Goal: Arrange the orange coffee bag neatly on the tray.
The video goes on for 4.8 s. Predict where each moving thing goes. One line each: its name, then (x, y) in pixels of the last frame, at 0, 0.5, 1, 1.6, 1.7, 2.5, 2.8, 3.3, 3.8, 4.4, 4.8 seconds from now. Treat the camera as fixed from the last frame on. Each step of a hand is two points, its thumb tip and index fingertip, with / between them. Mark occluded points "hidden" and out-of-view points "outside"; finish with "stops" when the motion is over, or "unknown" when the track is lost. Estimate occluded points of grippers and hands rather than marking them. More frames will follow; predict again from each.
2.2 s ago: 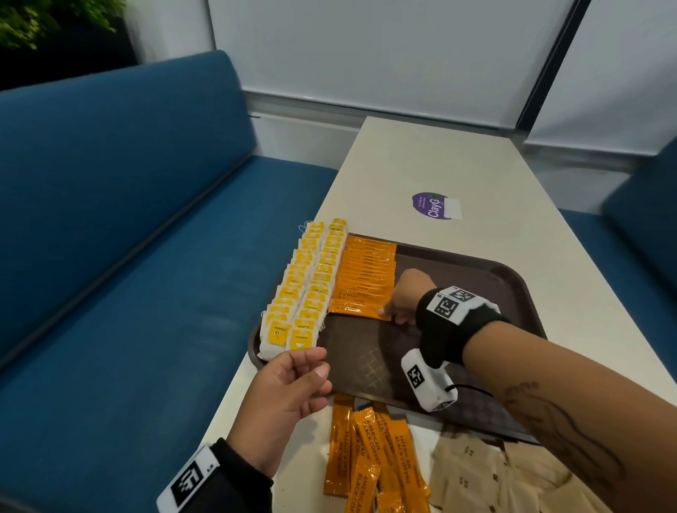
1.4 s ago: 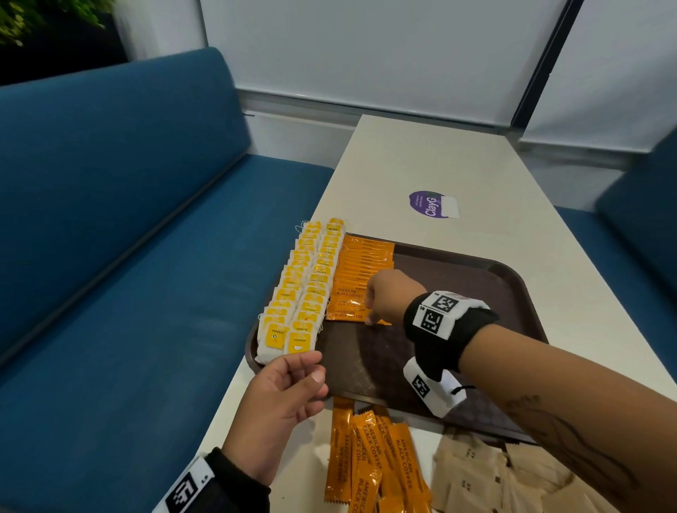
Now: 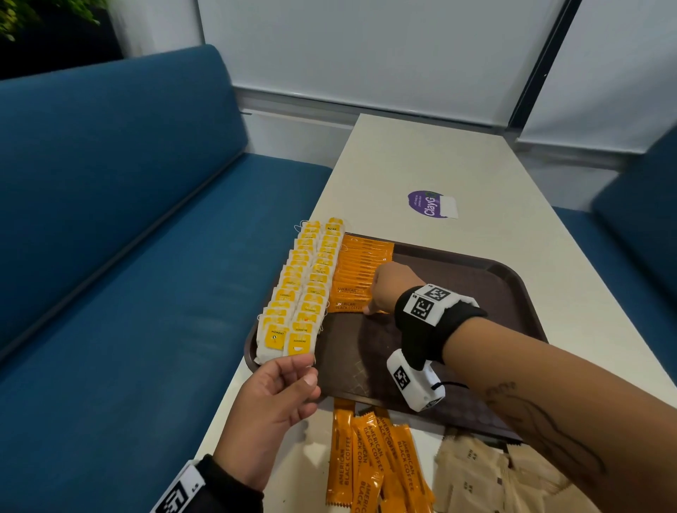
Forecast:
bunch of orange coffee sachets: (373, 462) (373, 462) (373, 462) (373, 462) (373, 462) (356, 477) (362, 467) (369, 446) (367, 442) (358, 418) (319, 416)
left hand: (313, 374)/(315, 357) (312, 376)/(315, 358) (312, 379)/(313, 358) (315, 380)/(316, 356) (321, 402)/(319, 375) outside outside (334, 503)/(339, 502) outside (328, 470)/(349, 453) (331, 421)/(350, 428)
right hand: (360, 309)/(376, 295) (362, 311)/(380, 295) (361, 308)/(382, 283) (396, 305)/(409, 288) (411, 342)/(421, 314) outside outside/(417, 512) outside/(398, 495) outside/(405, 496) (367, 471)/(404, 430) (311, 452)/(307, 434)

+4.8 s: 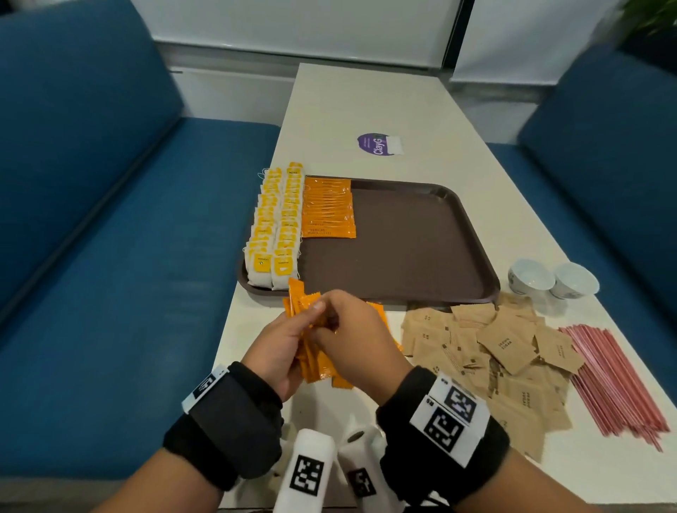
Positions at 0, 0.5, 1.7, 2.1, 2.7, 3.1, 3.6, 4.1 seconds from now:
bunch of orange coffee sachets: (308, 336) (289, 339) (325, 325) (322, 316) (333, 318) (345, 335) (346, 336) (331, 332)
left hand: (321, 301)/(336, 305) (291, 320)/(299, 325) (335, 292)/(349, 305) (327, 293)/(335, 295) (336, 295)/(341, 294) (354, 299)/(360, 302) (373, 312)/(367, 300) (356, 306)/(349, 294)
right hand: (310, 322)/(304, 311) (321, 342)/(357, 304) (321, 332)/(316, 323) (306, 335)/(321, 297) (311, 348)/(332, 295) (369, 278)/(371, 278) (374, 262)/(359, 278) (362, 304)/(362, 268)

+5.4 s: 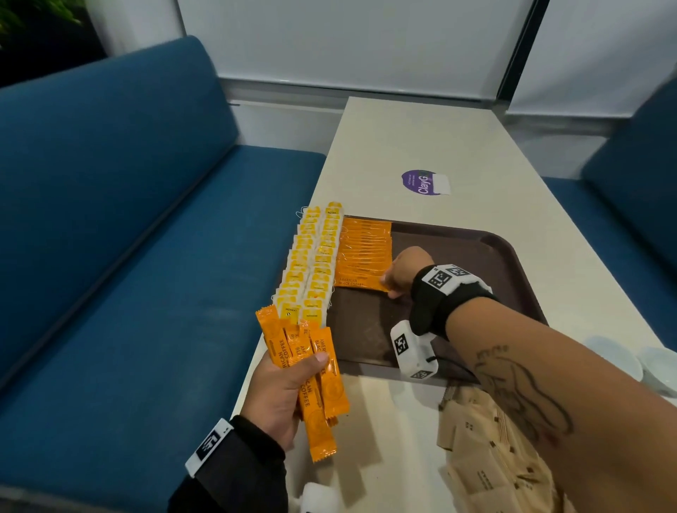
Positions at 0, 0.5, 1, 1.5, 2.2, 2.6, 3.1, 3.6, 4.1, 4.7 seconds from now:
bunch of orange coffee sachets: (305, 372) (310, 377) (310, 368) (297, 378) (298, 377) (302, 368) (313, 373) (296, 374) (283, 374) (285, 371)
orange coffee sachet: hidden hidden (338, 356) (369, 298) (362, 292) (354, 303) (354, 303) hidden hidden hidden
orange coffee sachet: hidden hidden hidden hidden hidden hidden (331, 390) (374, 301) (363, 301) (360, 306)
left hand: (323, 350)/(316, 335) (326, 351)/(320, 335) (331, 345)/(324, 330) (315, 345)/(313, 340) (315, 343)/(313, 340) (320, 335)/(318, 329) (339, 358)/(330, 334) (321, 353)/(315, 343) (308, 353)/(298, 353) (312, 353)/(302, 351)
right hand: (387, 265)/(396, 277) (379, 282)/(392, 280) (353, 384)/(359, 378) (394, 295)/(393, 296) (380, 291)/(388, 290) (332, 325)/(352, 322) (342, 422)/(352, 404) (388, 302)/(388, 301) (377, 295)/(397, 290) (371, 302)/(382, 287)

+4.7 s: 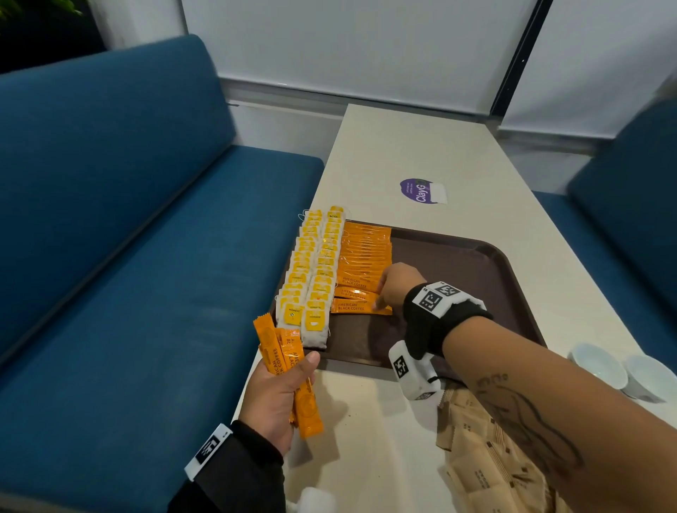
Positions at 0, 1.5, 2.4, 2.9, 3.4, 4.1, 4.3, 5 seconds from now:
bunch of orange coffee sachets: (290, 370) (280, 371) (272, 373) (272, 373) (276, 369) (275, 370) (274, 371) (287, 362)
orange coffee sachet: (360, 309) (373, 330) (363, 331) (363, 331) (367, 330) (354, 300) (354, 297) (347, 305)
left hand: (316, 353)/(306, 351) (306, 355)/(293, 358) (297, 355)/(286, 359) (298, 354)/(287, 355) (304, 353)/(291, 357) (304, 353)/(289, 357) (301, 353)/(288, 359) (310, 337)/(313, 325)
right hand: (371, 305)/(382, 291) (368, 303)/(369, 293) (356, 295)/(368, 277) (351, 293)/(360, 276) (372, 326)/(364, 313) (362, 304)/(369, 290) (365, 299)/(374, 286) (323, 355)/(339, 340)

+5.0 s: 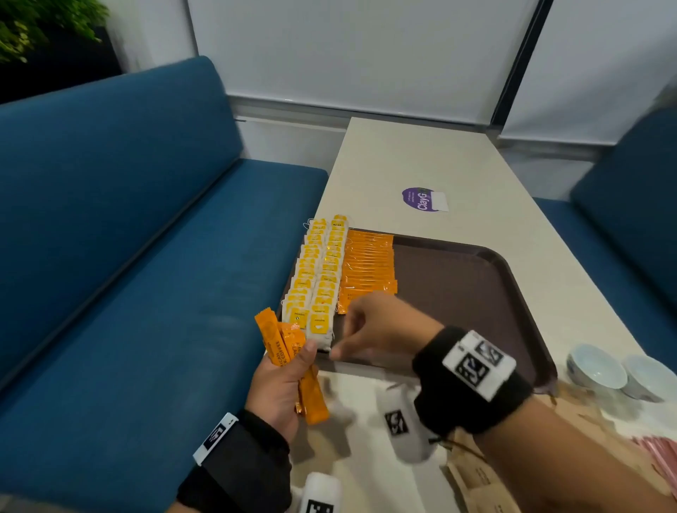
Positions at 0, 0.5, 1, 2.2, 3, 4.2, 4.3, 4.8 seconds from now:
bunch of orange coffee sachets: (293, 362) (303, 367) (274, 364) (282, 362) (286, 365) (296, 364) (297, 364) (306, 373)
orange coffee sachet: hidden (373, 317) (365, 308) (358, 314) (356, 306) hidden hidden hidden
left hand: (315, 337)/(317, 327) (331, 351)/(328, 348) (303, 350)/(296, 349) (307, 346)/(304, 345) (295, 337)/(305, 336) (287, 335)/(317, 341) (293, 337)/(317, 340) (315, 357)/(324, 344)
right hand: (327, 355)/(342, 341) (380, 348)/(379, 341) (383, 309)/(396, 306) (360, 312)/(361, 293) (347, 303)/(356, 296) (380, 310)/(382, 310) (378, 308)/(385, 309) (381, 308)/(387, 303)

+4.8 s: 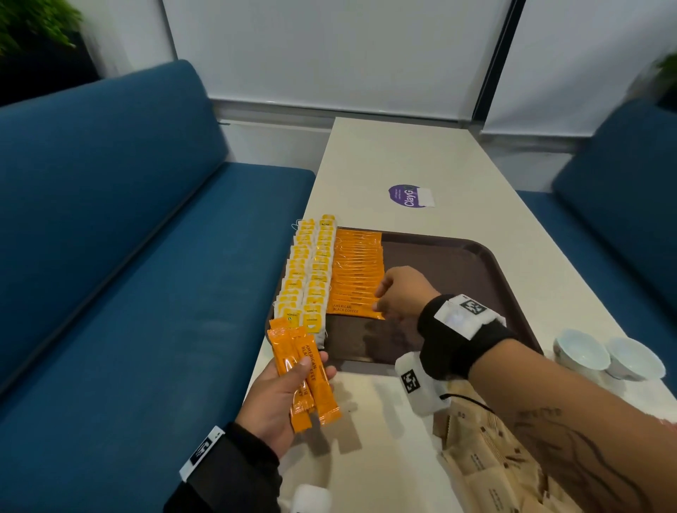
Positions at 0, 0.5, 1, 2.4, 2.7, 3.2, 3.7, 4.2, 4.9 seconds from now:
bunch of orange coffee sachets: (300, 372) (298, 372) (283, 373) (302, 384) (290, 381) (288, 369) (295, 369) (297, 371) (284, 378)
orange coffee sachet: hidden (337, 358) (357, 318) (356, 321) hidden hidden hidden hidden hidden
orange coffee sachet: hidden hidden hidden (330, 368) (372, 311) (356, 321) (354, 320) (351, 325) (351, 325)
orange coffee sachet: hidden hidden hidden hidden hidden hidden (301, 364) (308, 364) (332, 385)
left hand: (308, 356)/(317, 342) (315, 357)/(321, 340) (299, 355)/(298, 341) (322, 364)/(327, 355) (304, 351)/(310, 363) (295, 346)/(309, 342) (301, 350)/(311, 342) (306, 351)/(318, 346) (294, 356)/(316, 371)
right hand: (372, 304)/(377, 299) (354, 383)/(356, 375) (376, 316)/(380, 315) (347, 403)/(350, 394) (389, 331)/(389, 317) (380, 321)/(383, 320) (374, 323)/(384, 319) (332, 367)/(348, 358) (360, 376)/(358, 368)

